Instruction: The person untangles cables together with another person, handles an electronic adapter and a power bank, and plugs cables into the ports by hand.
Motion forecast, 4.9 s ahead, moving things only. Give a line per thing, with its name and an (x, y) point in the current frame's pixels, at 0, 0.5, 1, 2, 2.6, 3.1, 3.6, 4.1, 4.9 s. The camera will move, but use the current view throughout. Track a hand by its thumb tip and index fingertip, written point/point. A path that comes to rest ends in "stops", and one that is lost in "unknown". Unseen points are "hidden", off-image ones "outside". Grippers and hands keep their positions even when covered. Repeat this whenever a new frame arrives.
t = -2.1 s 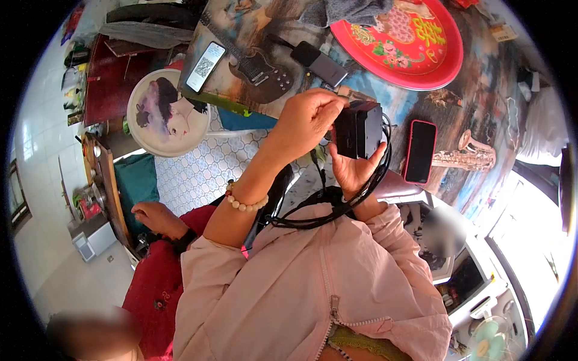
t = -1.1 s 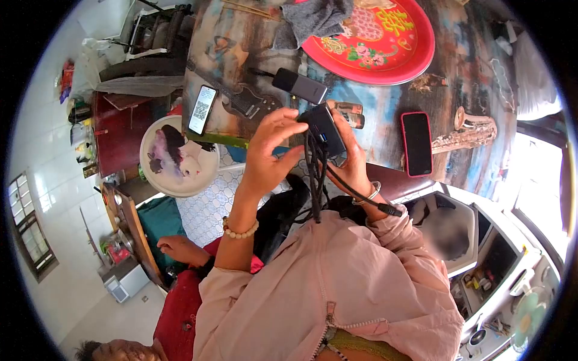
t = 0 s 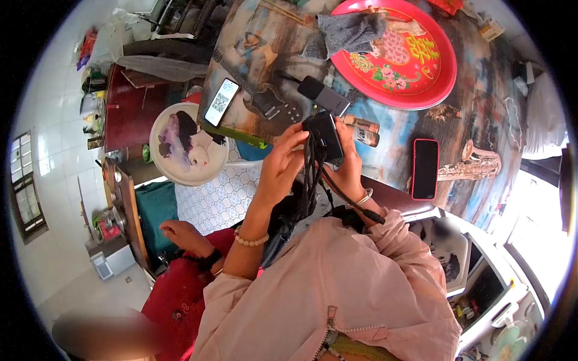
black adapter box with cables: (323, 137) (332, 138) (328, 139) (373, 144) (357, 136) (318, 126) (303, 132) (288, 133) (285, 116)
gray and black power bank with strap cable: (323, 96) (323, 96) (323, 96) (323, 96) (323, 96) (323, 96) (323, 96) (323, 96) (333, 108)
left hand: (304, 155)/(308, 133) (310, 156)/(312, 131) (296, 138)/(311, 128) (304, 186)/(302, 154) (299, 174)/(297, 143) (273, 138)/(282, 124) (271, 123)/(290, 122) (275, 117)/(280, 123) (272, 108)/(279, 103)
right hand: (320, 162)/(337, 123) (321, 162)/(345, 125) (318, 168)/(341, 125) (387, 166)/(346, 127) (379, 164)/(343, 125) (312, 157)/(327, 116) (305, 156)/(311, 119) (306, 148)/(298, 115) (328, 121)/(337, 87)

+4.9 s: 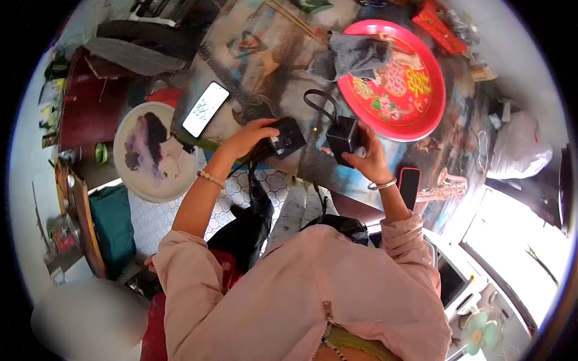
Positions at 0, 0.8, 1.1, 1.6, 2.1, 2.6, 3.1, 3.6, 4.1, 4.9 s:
gray and black power bank with strap cable: (344, 140) (367, 165) (364, 170) (357, 170) (359, 185) (358, 194) (351, 201) (330, 189) (334, 185) (349, 194)
left hand: (278, 130)/(280, 122) (285, 128)/(286, 121) (283, 127)/(282, 119) (281, 125)/(279, 122) (339, 168)/(345, 152) (361, 197)/(359, 184) (350, 202)/(344, 194) (285, 175)/(285, 154) (281, 190)/(285, 176) (329, 203)/(329, 198)
right hand: (343, 155)/(356, 122) (365, 185)/(373, 146) (362, 194)/(373, 151) (355, 187)/(368, 152) (363, 203)/(367, 159) (360, 213)/(367, 169) (356, 219)/(356, 177) (334, 192)/(326, 158) (347, 173)/(337, 165) (350, 210)/(352, 173)

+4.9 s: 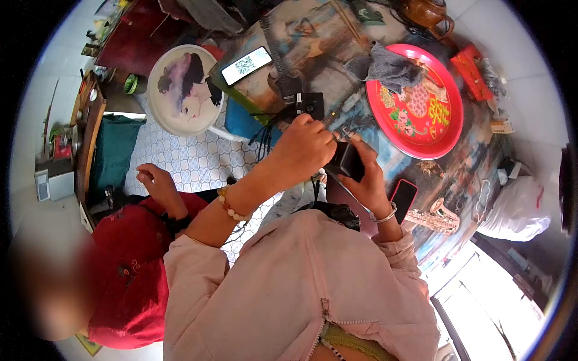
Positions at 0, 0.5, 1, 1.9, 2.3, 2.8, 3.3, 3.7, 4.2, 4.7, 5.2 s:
gray and black power bank with strap cable: (345, 161) (344, 165) (340, 172) (349, 192) (385, 200) (389, 210) (390, 219) (360, 232) (349, 240) (341, 248) (343, 241)
left hand: (325, 157)/(326, 150) (327, 157)/(324, 155) (316, 166)/(319, 161) (337, 191)/(338, 182) (392, 170)/(403, 155) (432, 201)/(442, 196) (444, 205)/(448, 200) (399, 225)/(409, 219) (373, 237)/(379, 229) (364, 243)/(367, 240) (362, 236)/(365, 229)
right hand: (342, 177)/(354, 140) (344, 183)/(355, 146) (342, 188)/(352, 153) (354, 211)/(371, 174) (400, 224)/(414, 182) (428, 220)/(421, 192) (432, 223)/(409, 199) (399, 244)/(370, 214) (384, 246)/(350, 219) (373, 255)/(339, 229) (380, 249)/(344, 222)

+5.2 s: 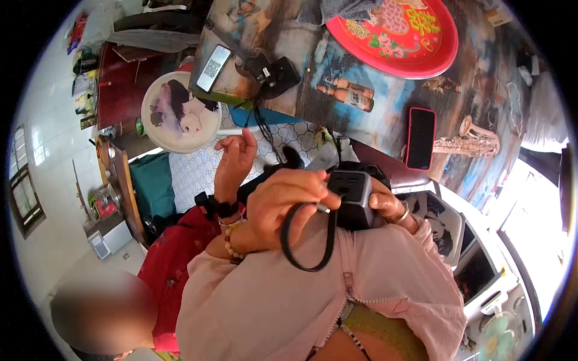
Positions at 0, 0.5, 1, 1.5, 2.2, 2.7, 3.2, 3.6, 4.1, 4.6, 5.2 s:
black adapter box with cables: (281, 77) (281, 77) (281, 77) (281, 77) (288, 83) (299, 96) (305, 108) (308, 111) (308, 109) (309, 113) (310, 118)
gray and black power bank with strap cable: (350, 199) (359, 112) (366, 99) (380, 104) stops
left hand: (315, 196)/(316, 187) (294, 99)/(295, 95) (313, 107)/(319, 99) (308, 113)/(320, 97) (288, 96)/(286, 62) (294, 110)/(299, 71) (293, 118)/(314, 83) (299, 124)/(322, 89) (297, 121)/(317, 86) (298, 126)/(309, 94) (298, 130)/(307, 102)
right hand: (375, 202)/(334, 179) (361, 121)/(358, 89) (368, 106)/(359, 78) (325, 102)/(319, 100) (331, 112)/(325, 112) (331, 106)/(327, 115) (326, 110)/(329, 120) (328, 114)/(332, 120) (332, 106)/(330, 107) (315, 134)/(314, 86) (310, 135)/(310, 87)

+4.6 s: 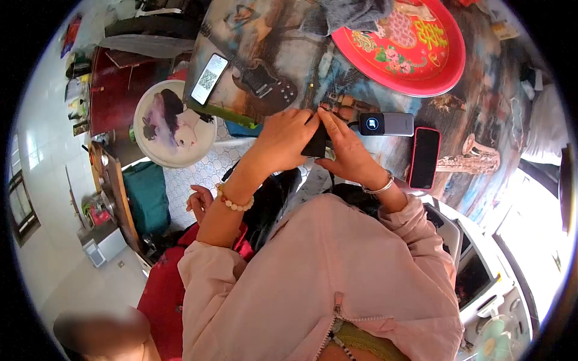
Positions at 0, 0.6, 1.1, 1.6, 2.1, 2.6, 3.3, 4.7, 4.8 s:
black adapter box with cables: (315, 138) (316, 144) (317, 144) (315, 137) (310, 126) (306, 133) (297, 139) (290, 144) (295, 143)
left hand: (304, 153)/(316, 119) (304, 157)/(314, 127) (304, 156)/(313, 129) (305, 153)/(315, 113) (312, 174)/(313, 169) (287, 153)/(298, 131) (296, 161)/(280, 131) (304, 154)/(272, 131) (308, 154)/(278, 130)
right hand: (322, 161)/(323, 110) (317, 163)/(319, 113) (318, 164)/(319, 113) (316, 159)/(323, 110) (314, 145)/(326, 102) (317, 149)/(320, 109) (386, 147)/(383, 106) (320, 162)/(322, 117) (324, 153)/(326, 123)

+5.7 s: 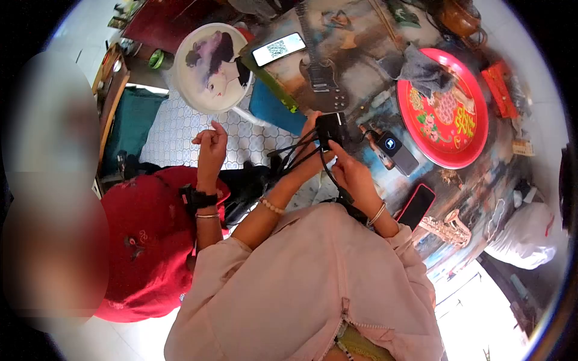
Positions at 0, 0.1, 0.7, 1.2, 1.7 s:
black adapter box with cables: (331, 131) (328, 132) (319, 151) stops
left hand: (337, 147)/(321, 115) (337, 145)/(326, 119) (326, 169)/(312, 127) (288, 178)/(296, 170) (274, 170)/(285, 169)
right hand: (340, 168)/(339, 141) (341, 163)/(341, 137) (326, 170)/(323, 123) (329, 162)/(327, 121) (328, 165)/(328, 126)

